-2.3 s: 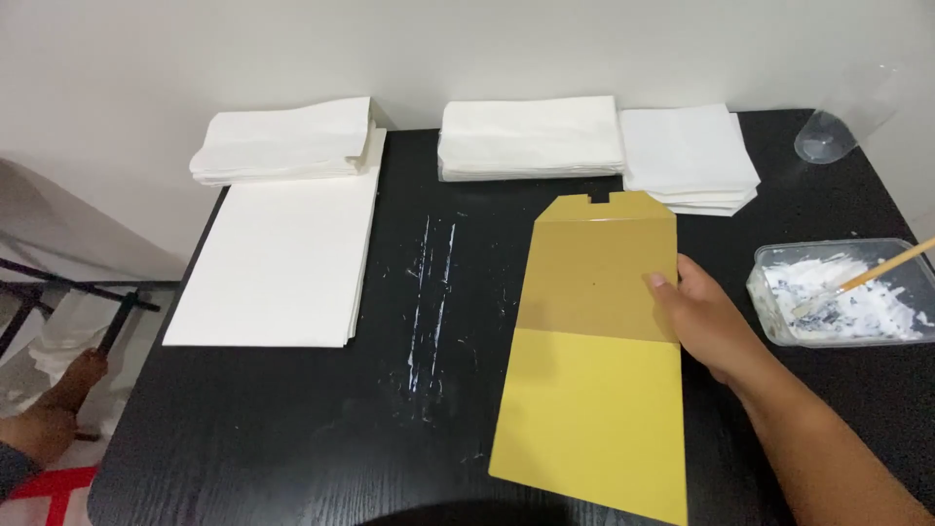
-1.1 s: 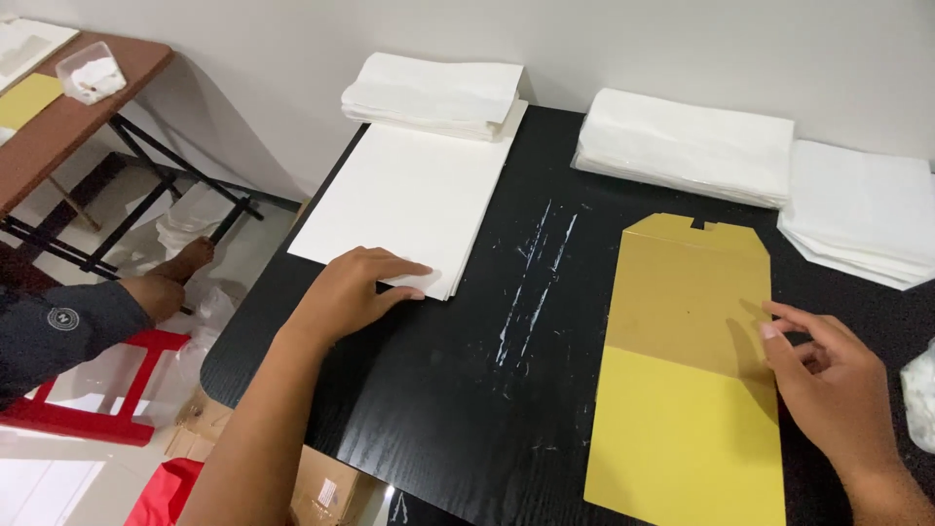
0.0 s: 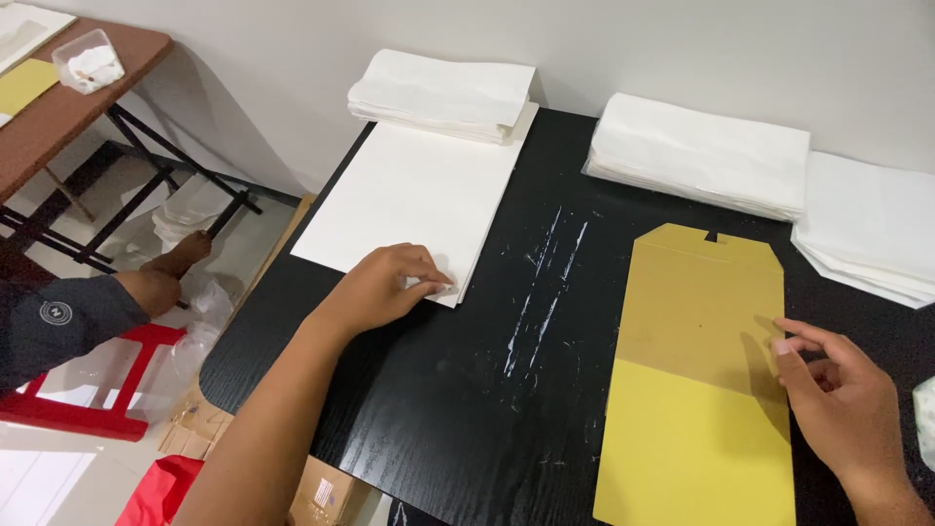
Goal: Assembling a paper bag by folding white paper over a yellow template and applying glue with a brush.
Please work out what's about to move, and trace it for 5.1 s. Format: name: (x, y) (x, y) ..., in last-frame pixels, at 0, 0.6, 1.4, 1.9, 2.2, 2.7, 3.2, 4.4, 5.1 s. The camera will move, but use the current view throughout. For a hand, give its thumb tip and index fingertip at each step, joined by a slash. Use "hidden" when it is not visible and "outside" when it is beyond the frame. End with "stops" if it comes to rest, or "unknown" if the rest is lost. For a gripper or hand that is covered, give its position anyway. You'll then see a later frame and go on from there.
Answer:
white paper sheet: (412, 200) (421, 177) (392, 178) (383, 174) (320, 156) (440, 215) (781, 518) (710, 321) (916, 297)
left hand: (442, 289)/(451, 286) (446, 213)/(427, 217) (386, 223)/(394, 220) (344, 189)/(364, 185) (231, 188)/(234, 188) (362, 231)/(368, 180) (852, 350)/outside (543, 201)/(546, 201) (622, 265)/(635, 232)
right hand: (781, 346)/(778, 326) (776, 348)/(776, 318) (465, 136)/(462, 141) (497, 114)/(451, 123) (504, 124)/(443, 118) (537, 454)/(545, 237) outside/(782, 403) (934, 347)/(914, 347) outside

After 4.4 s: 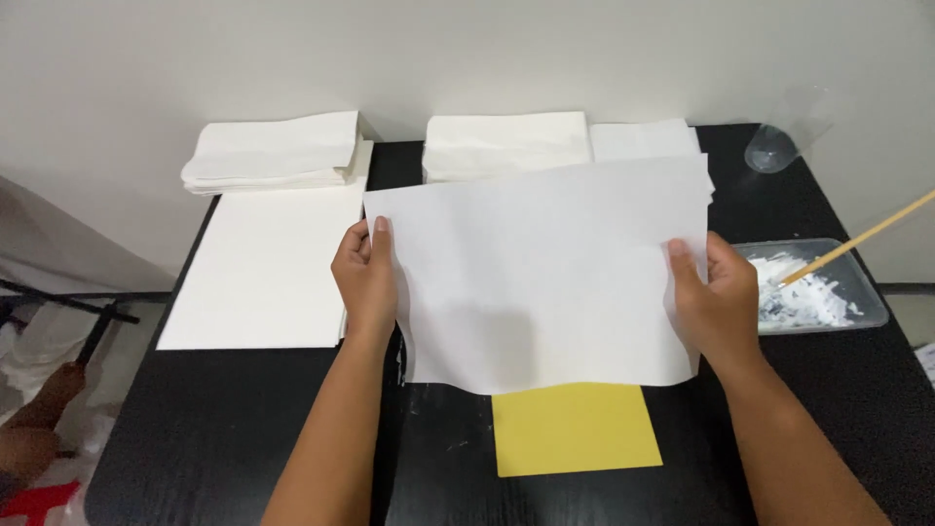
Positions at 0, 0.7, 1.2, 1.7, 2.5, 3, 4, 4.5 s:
yellow cardboard template: (573, 424) (573, 424) (559, 346) (502, 391) (481, 372) (502, 373) (522, 377) (528, 377)
white paper sheet: (541, 278) (667, 213) (711, 171) (695, 185) (592, 300) (585, 309) (533, 226) (529, 231)
left hand: (378, 222)/(386, 222) (464, 256)/(467, 226) (496, 240)/(500, 240) (402, 255)/(409, 258) (418, 221)/(421, 223) (448, 240)/(452, 243) (478, 249)/(483, 252) (484, 255)/(487, 253)
right hand: (676, 245)/(669, 249) (825, 212)/(829, 193) (879, 210)/(887, 186) (856, 211)/(857, 188) (664, 269)/(680, 233) (590, 318)/(585, 276) (593, 301)/(583, 269) (599, 295)/(584, 269)

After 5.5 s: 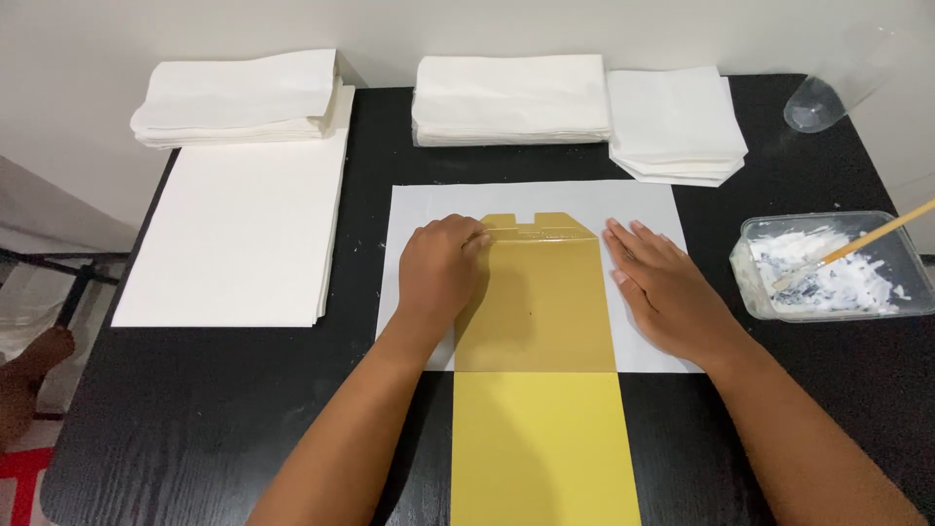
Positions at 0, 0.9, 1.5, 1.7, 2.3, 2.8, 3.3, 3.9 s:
yellow cardboard template: (536, 371) (542, 377) (546, 401) stops
white paper sheet: (538, 199) (538, 199) (538, 199) (538, 199) (538, 200) (530, 200) (587, 288) (553, 248)
left hand: (481, 243)/(482, 237) (559, 308)/(539, 243) (559, 306)/(539, 240) (557, 308)/(539, 241) (556, 309)/(539, 241) (556, 310)/(540, 241) (551, 304)/(540, 241) (538, 272)/(539, 230)
right hand: (617, 272)/(601, 238) (617, 272)/(603, 237) (613, 272)/(604, 235) (620, 268)/(640, 221) (638, 262)/(656, 211) (619, 276)/(626, 231) (633, 265)/(633, 220) (597, 278)/(562, 246)

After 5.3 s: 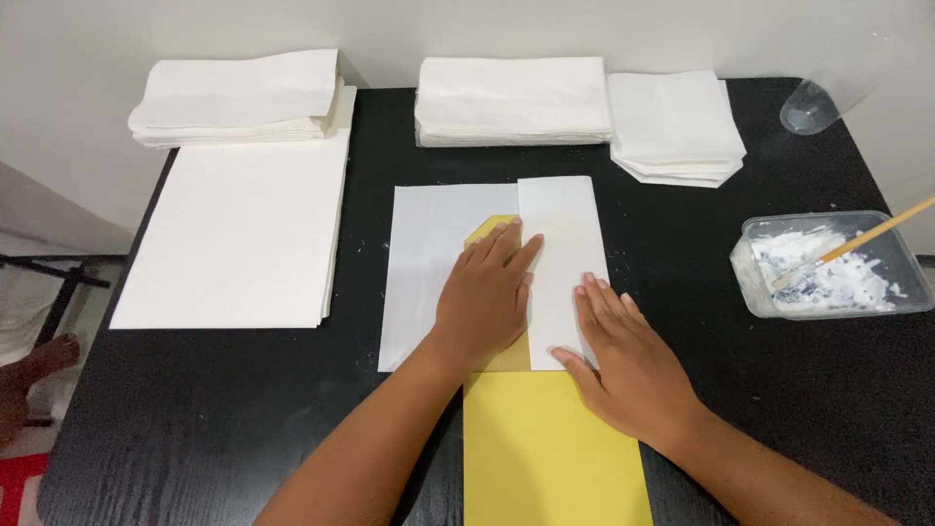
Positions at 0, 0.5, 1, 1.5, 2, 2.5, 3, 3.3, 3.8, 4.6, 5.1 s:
white paper sheet: (552, 278) (443, 262) (549, 291) (555, 319) (548, 315) (542, 266) (440, 272) (542, 303) (441, 286) (442, 288) (542, 301)
left hand: (525, 276)/(538, 239) (598, 275)/(612, 238) (602, 238)/(613, 187) (566, 286)/(590, 243) (568, 290)/(584, 241) (552, 381)/(556, 326) (544, 381)/(556, 329) (500, 318)/(507, 304) (413, 207)/(400, 187) (420, 206)/(382, 175) (431, 233)/(427, 265)
right hand: (557, 356)/(575, 289) (560, 354)/(575, 295) (574, 352)/(578, 293) (575, 372)/(580, 307) (570, 340)/(569, 294) (577, 334)/(568, 295) (501, 235)/(487, 201) stops

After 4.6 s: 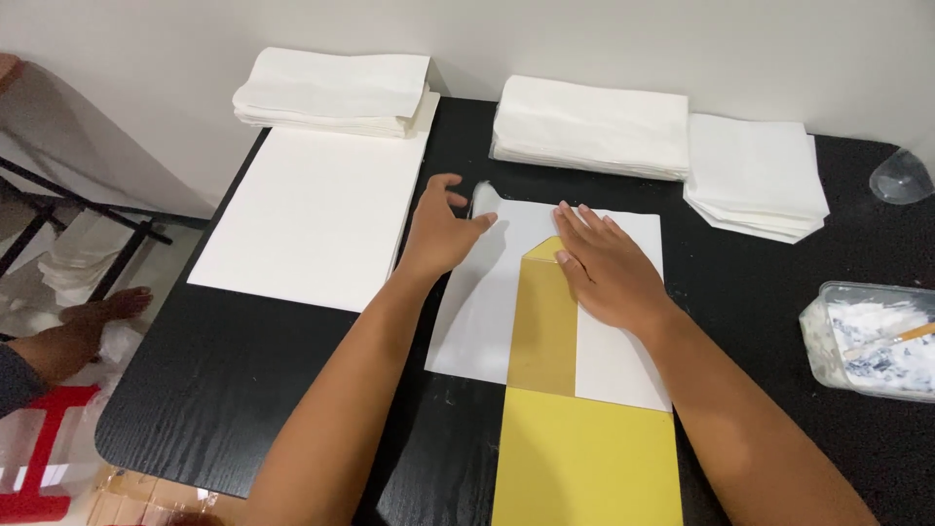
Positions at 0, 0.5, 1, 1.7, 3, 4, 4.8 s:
white paper sheet: (492, 300) (593, 330) (595, 324) (591, 319) (626, 245) (615, 318) (619, 243)
left hand: (487, 218)/(455, 183) (495, 245)/(486, 276) (568, 262)/(563, 297) (575, 309)/(573, 311) (619, 342)/(599, 286) (616, 338)/(595, 278) (612, 340)/(590, 291)
right hand: (558, 250)/(552, 217) (558, 253)/(554, 219) (570, 252)/(559, 215) (587, 242)/(576, 205) (551, 264)/(533, 231) (541, 217)/(549, 188) (528, 249)/(537, 221)

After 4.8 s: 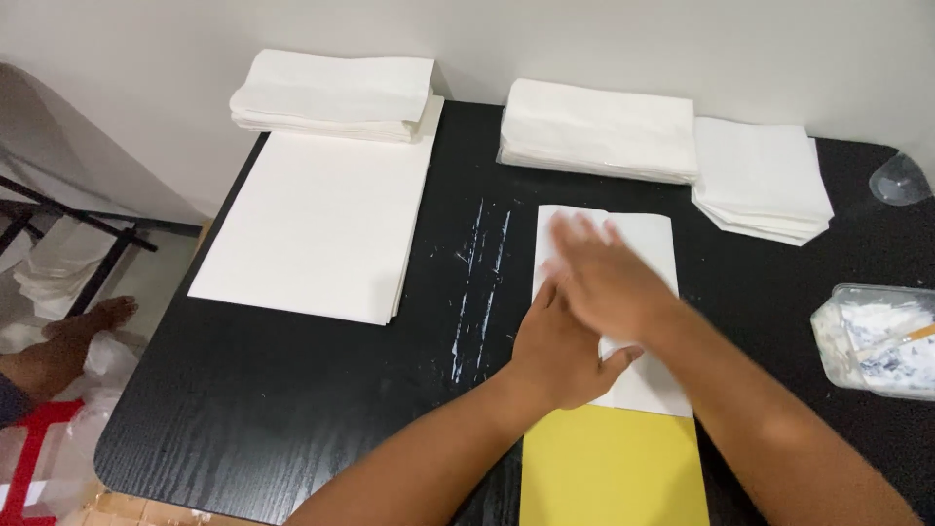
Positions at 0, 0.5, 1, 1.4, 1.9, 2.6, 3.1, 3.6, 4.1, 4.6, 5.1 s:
yellow cardboard template: (611, 453) (611, 453) (611, 453) (611, 453) (611, 453) (611, 453) (643, 474) (677, 479) (675, 481) (676, 454) (676, 462)
white paper sheet: (640, 248) (640, 253) (624, 326) (579, 300) (629, 256) (621, 290) (641, 308) (644, 308) stops
left hand: (638, 348)/(609, 297) (636, 346)/(612, 288) (639, 346)/(612, 288) (667, 410)/(633, 325) (664, 413)/(630, 333) (681, 401)/(653, 326) (627, 363)/(633, 315) (629, 315)/(617, 279) (646, 282)/(631, 235) outside/(687, 508) outside
right hand: (547, 256)/(552, 227) (526, 210)/(532, 194) (577, 242)/(567, 225) (574, 251)/(568, 227) (529, 248)/(532, 218) (680, 289)/(665, 276) (672, 353)/(663, 309) (652, 347)/(640, 299) (670, 335)/(642, 299) (670, 342)/(644, 300) (665, 345)/(645, 300)

